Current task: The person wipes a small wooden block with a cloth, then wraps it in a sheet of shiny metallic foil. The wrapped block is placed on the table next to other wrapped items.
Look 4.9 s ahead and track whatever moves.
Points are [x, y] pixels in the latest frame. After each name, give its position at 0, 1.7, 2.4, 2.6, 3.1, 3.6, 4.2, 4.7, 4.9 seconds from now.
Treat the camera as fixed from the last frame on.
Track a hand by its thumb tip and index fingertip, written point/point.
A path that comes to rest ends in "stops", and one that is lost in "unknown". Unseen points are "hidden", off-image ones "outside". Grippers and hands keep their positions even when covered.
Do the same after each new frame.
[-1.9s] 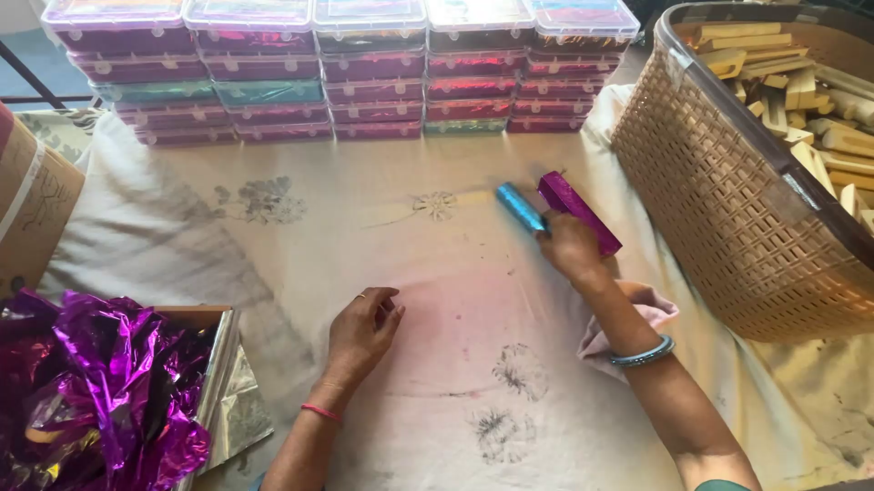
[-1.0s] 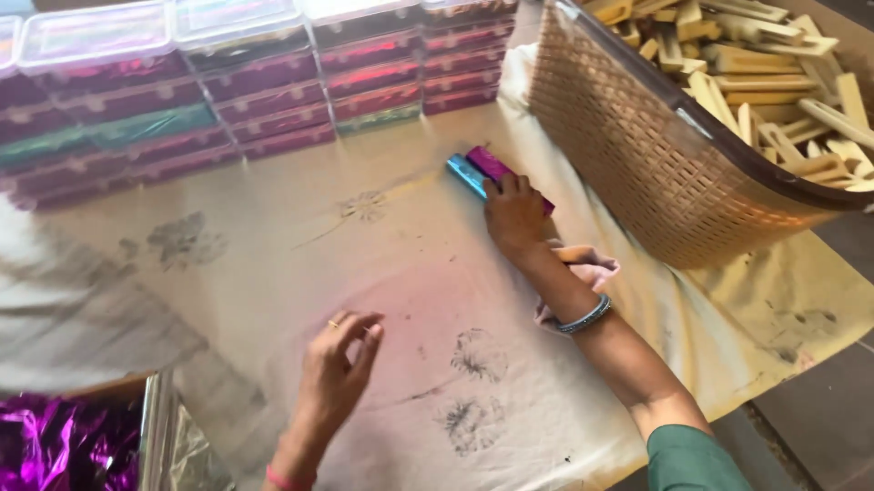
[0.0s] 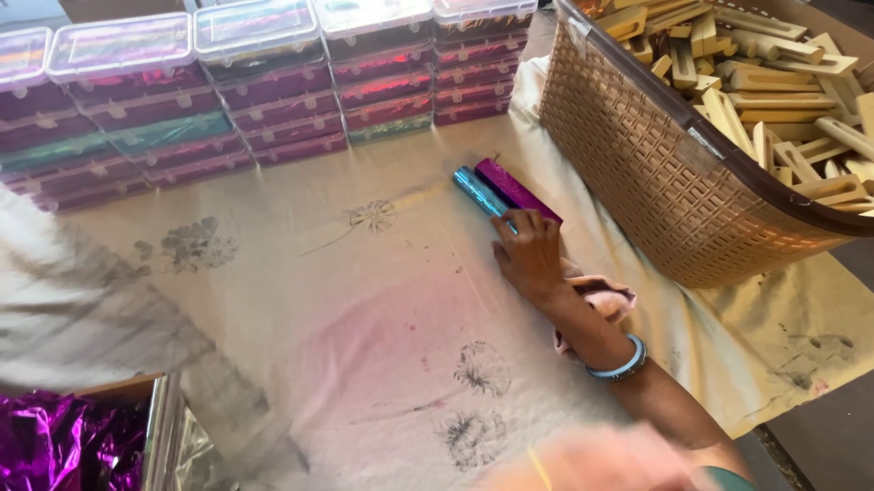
blue metallic foil roll: [489, 202] [505, 191] [495, 202] [493, 202] [486, 208] [490, 199] [487, 200] [490, 199] [498, 203]
left hand: outside/[632, 426] [429, 404]/[429, 380] [436, 327]/[435, 305] stops
right hand: [495, 247]/[494, 220] [768, 48]/[796, 25] [515, 204]/[516, 201] [517, 208]/[516, 206] [499, 218]/[499, 201] [503, 220]/[505, 197] [499, 216]/[500, 198] [501, 218]/[506, 201] [510, 208]/[522, 191]

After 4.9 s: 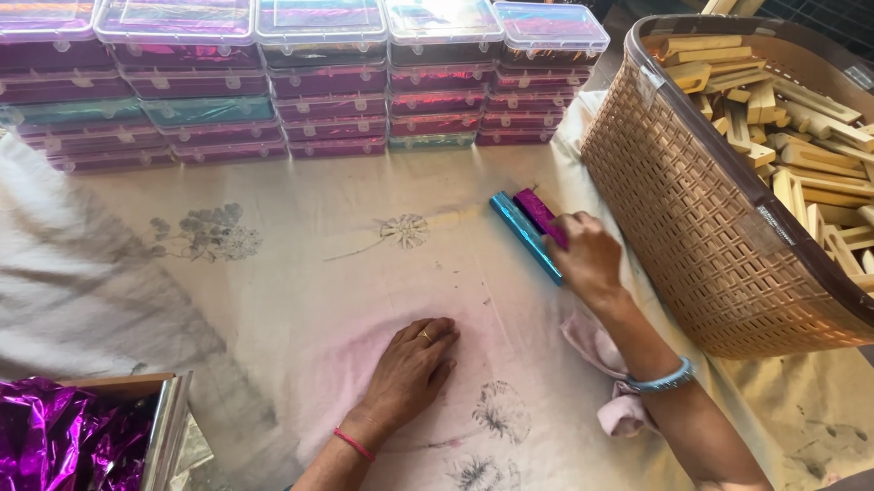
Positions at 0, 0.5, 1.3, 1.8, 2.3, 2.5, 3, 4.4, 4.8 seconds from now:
pale wooden block: hidden hidden [806, 197] [859, 180] outside hidden hidden hidden hidden
right hand: [541, 243]/[556, 228] [827, 160]/[837, 151] [804, 202]/[806, 210] outside outside [763, 208]/[761, 181] [794, 241]/[778, 229] unknown

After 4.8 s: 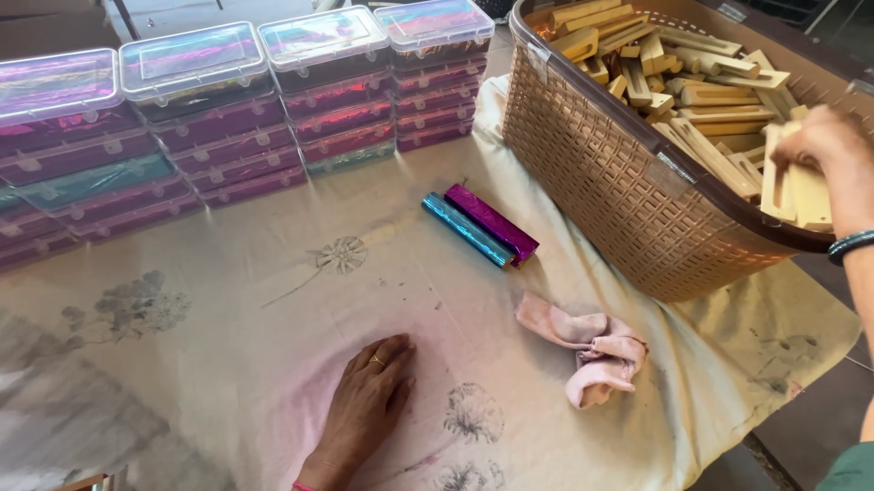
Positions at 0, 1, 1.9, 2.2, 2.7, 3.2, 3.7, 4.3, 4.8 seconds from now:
wooden block with end holes: [811, 191] [816, 186] [809, 176] [797, 143] [762, 152] outside outside [822, 162] [831, 145]
grooved wooden block: hidden hidden [739, 173] [757, 123] [706, 139] hidden hidden hidden hidden
pale wooden block: hidden hidden hidden hidden hidden [817, 136] [817, 136] [770, 154] [793, 131]
left hand: [408, 382]/[410, 349] [406, 381]/[408, 349] [407, 382]/[410, 349] [405, 380]/[406, 348] [405, 381]/[407, 348] [388, 449]/[393, 413] [387, 391]/[388, 361] [392, 388]/[395, 356] [394, 388]/[400, 351]
right hand: [807, 130]/[839, 91] [768, 138]/[779, 127] [775, 164]/[776, 175] [771, 112]/[784, 76] [724, 120]/[726, 84] [867, 38]/outside [799, 158]/[797, 127] [739, 157]/[755, 151] [772, 122]/[783, 107]

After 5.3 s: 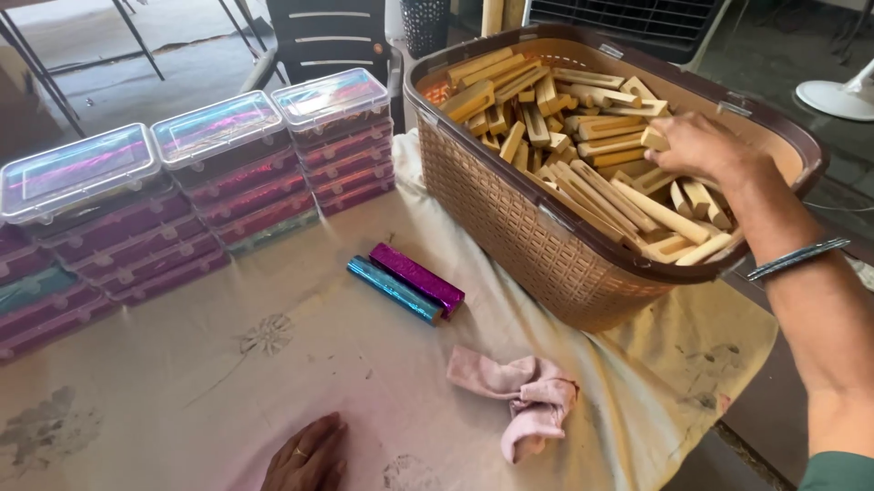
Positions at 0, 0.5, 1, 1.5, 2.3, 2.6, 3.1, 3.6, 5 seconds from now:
pink wiping cloth: [523, 397] [523, 397] [523, 397] [523, 397] [523, 397] [523, 397] [499, 400] [469, 409] outside
grooved wooden block: hidden hidden hidden [556, 109] [272, 432] [267, 438] [276, 445] [277, 430] [257, 468]
wooden block with end holes: [696, 153] [580, 121] [579, 126] [654, 101] outside [294, 482] [280, 465] stops
left hand: [338, 460]/[338, 426] [344, 457]/[342, 426] [344, 458]/[346, 423] [343, 458]/[345, 423] [187, 429]/[226, 391] [197, 433]/[218, 397] [268, 441]/[221, 408] [297, 461]/[256, 427] outside/[229, 485]
right hand: [643, 157]/[652, 125] [524, 133]/[521, 124] [554, 129]/[519, 123] [593, 126]/[589, 104] [284, 423]/[292, 419] [293, 364]/[305, 338] [499, 396]/[494, 346] [491, 373]/[472, 360] [269, 478]/[259, 461]

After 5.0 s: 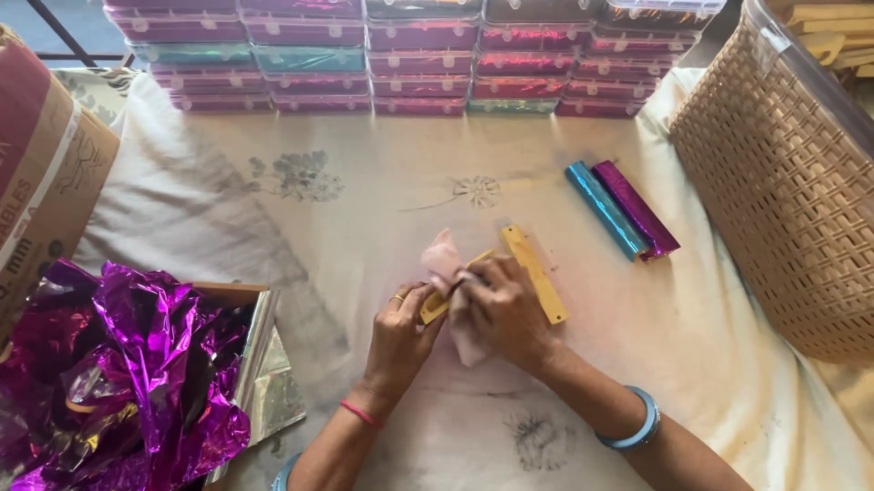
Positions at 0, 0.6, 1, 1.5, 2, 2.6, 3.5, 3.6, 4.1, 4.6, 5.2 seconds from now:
pink wiping cloth: [455, 289] [455, 282] [484, 271] [442, 296] [448, 276] [460, 277] [495, 261] [495, 263] [431, 303] [497, 257] [450, 285]
grooved wooden block: [456, 286] [460, 286] [456, 281] [460, 283] [441, 277] [464, 278] [472, 278] [466, 280] [467, 285] [439, 268] [439, 268]
left hand: [442, 309]/[434, 287] [446, 311]/[438, 284] [441, 296]/[438, 286] [444, 311]/[444, 307] [391, 271]/[407, 259] [451, 317]/[450, 284] [441, 297]/[436, 264] [431, 288]/[438, 270] [442, 317]/[448, 313] [405, 277]/[429, 295] [419, 284]/[441, 290]
right hand: [465, 298]/[462, 281] [471, 292]/[464, 275] [511, 265]/[493, 243] [455, 303]/[443, 277] [448, 319]/[449, 259] [470, 287]/[461, 262] [493, 260]/[491, 240] [500, 254]/[502, 236] [440, 312]/[442, 291] [518, 250]/[514, 234] [459, 299]/[440, 284]

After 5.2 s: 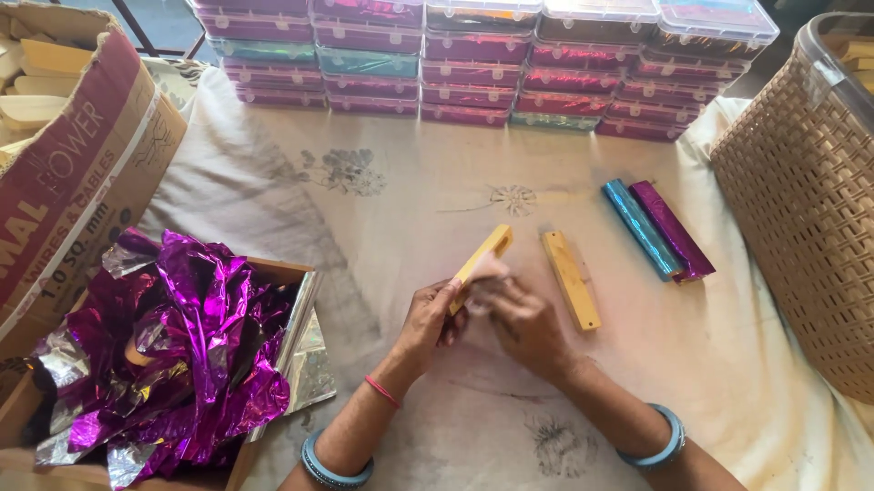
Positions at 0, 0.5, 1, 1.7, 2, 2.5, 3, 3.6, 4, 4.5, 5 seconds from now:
pink wiping cloth: [490, 281] [518, 275] [529, 272] [471, 300] [540, 257] [523, 282] [498, 279] [500, 283] [479, 326] [499, 323] [534, 304]
grooved wooden block: [477, 269] [484, 273] [490, 270] [499, 264] [511, 288] [493, 304] [474, 298] [479, 294] [437, 273] [487, 304] [504, 300]
left hand: [456, 281]/[476, 290] [461, 284]/[476, 296] [458, 281]/[469, 303] [468, 298]/[485, 290] [487, 307]/[505, 289] [483, 297]/[497, 321] [449, 275]/[487, 299] [472, 288]/[487, 304] [436, 269]/[451, 281] [470, 296]/[490, 282] [508, 330]/[498, 284]
right hand: [495, 298]/[479, 282] [523, 283]/[511, 262] [516, 287]/[512, 258] [478, 316]/[466, 294] [553, 255]/[548, 246] [528, 268]/[534, 256] [509, 298]/[496, 273] [506, 289]/[499, 266] [494, 322]/[482, 318] [488, 307]/[483, 288] [539, 265]/[536, 265]

